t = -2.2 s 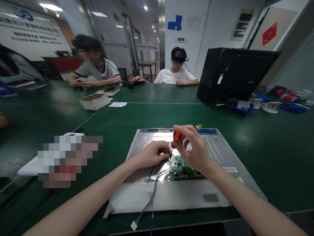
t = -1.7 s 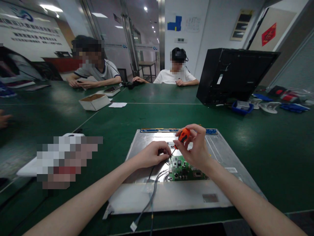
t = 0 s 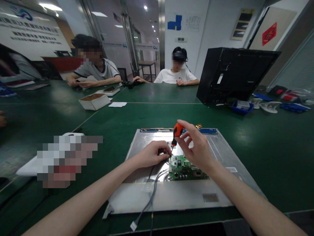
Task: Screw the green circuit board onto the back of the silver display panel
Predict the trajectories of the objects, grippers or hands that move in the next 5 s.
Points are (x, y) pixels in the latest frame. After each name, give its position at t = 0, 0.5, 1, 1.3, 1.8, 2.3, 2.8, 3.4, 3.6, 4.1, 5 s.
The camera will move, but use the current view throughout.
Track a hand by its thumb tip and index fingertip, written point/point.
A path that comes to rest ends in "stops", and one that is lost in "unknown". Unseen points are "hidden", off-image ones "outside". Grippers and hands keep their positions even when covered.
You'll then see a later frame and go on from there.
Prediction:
right hand: (178, 138)/(177, 123) (178, 137)/(175, 125) (176, 139)/(183, 127) (178, 139)/(181, 126) (177, 139)/(180, 124) (179, 138)/(178, 123) (176, 140)/(180, 125) (176, 140)/(182, 126) (177, 140)/(183, 126) (178, 138)/(177, 121) (177, 140)/(177, 122)

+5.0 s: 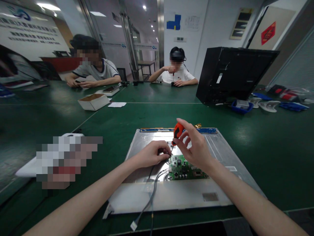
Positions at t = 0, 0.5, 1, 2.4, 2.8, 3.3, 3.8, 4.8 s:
right hand: (176, 140)/(176, 122) (177, 139)/(175, 122) (176, 140)/(181, 126) (178, 139)/(174, 125) (175, 140)/(181, 125) (178, 139)/(177, 125) (176, 140)/(182, 125) (176, 140)/(184, 126)

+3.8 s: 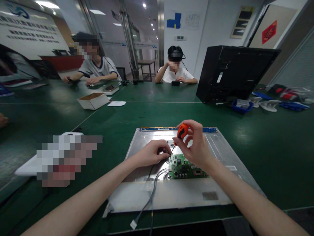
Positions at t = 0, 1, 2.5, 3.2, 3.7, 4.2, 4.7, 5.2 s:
orange and black screwdriver: (180, 136) (180, 136) (180, 137) (176, 135) (175, 136) (178, 138) (176, 135) (171, 131)
right hand: (176, 139)/(182, 124) (176, 139)/(184, 125) (175, 139)/(180, 124) (177, 139)/(176, 121) (177, 138)/(172, 123) (176, 139)/(176, 127) (178, 139)/(175, 126) (166, 129)/(172, 130)

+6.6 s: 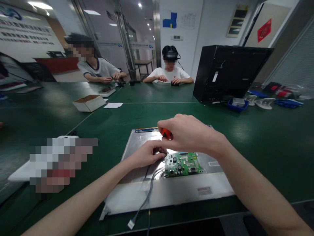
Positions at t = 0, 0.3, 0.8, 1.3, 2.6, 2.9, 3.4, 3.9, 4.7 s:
right hand: (159, 140)/(166, 138) (159, 140)/(164, 136) (159, 131)/(166, 133) (158, 137)/(166, 135) (163, 136)/(162, 133) (157, 138)/(163, 134) (158, 137)/(164, 133) (162, 135)/(165, 130) (160, 138)/(162, 132)

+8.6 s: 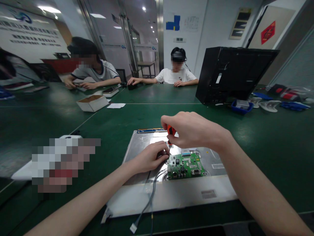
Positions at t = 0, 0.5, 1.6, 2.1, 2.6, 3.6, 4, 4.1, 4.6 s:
orange and black screwdriver: (171, 135) (170, 135) (171, 134) (174, 131) (178, 126) (185, 123) (188, 124) (188, 124) (187, 126)
left hand: (167, 157)/(169, 158) (167, 156)/(167, 158) (166, 156)/(168, 159) (167, 157)/(169, 158) (164, 148)/(167, 150) (158, 146)/(161, 148) (168, 161)/(169, 164) (169, 168)/(169, 171) (170, 178)/(172, 183)
right hand: (169, 137)/(167, 132) (169, 135)/(167, 132) (166, 135)/(167, 131) (169, 131)/(173, 127) (173, 127)/(176, 123) (181, 125)/(183, 118) (182, 129)/(184, 120) (183, 129)/(184, 120) (180, 131)/(181, 121)

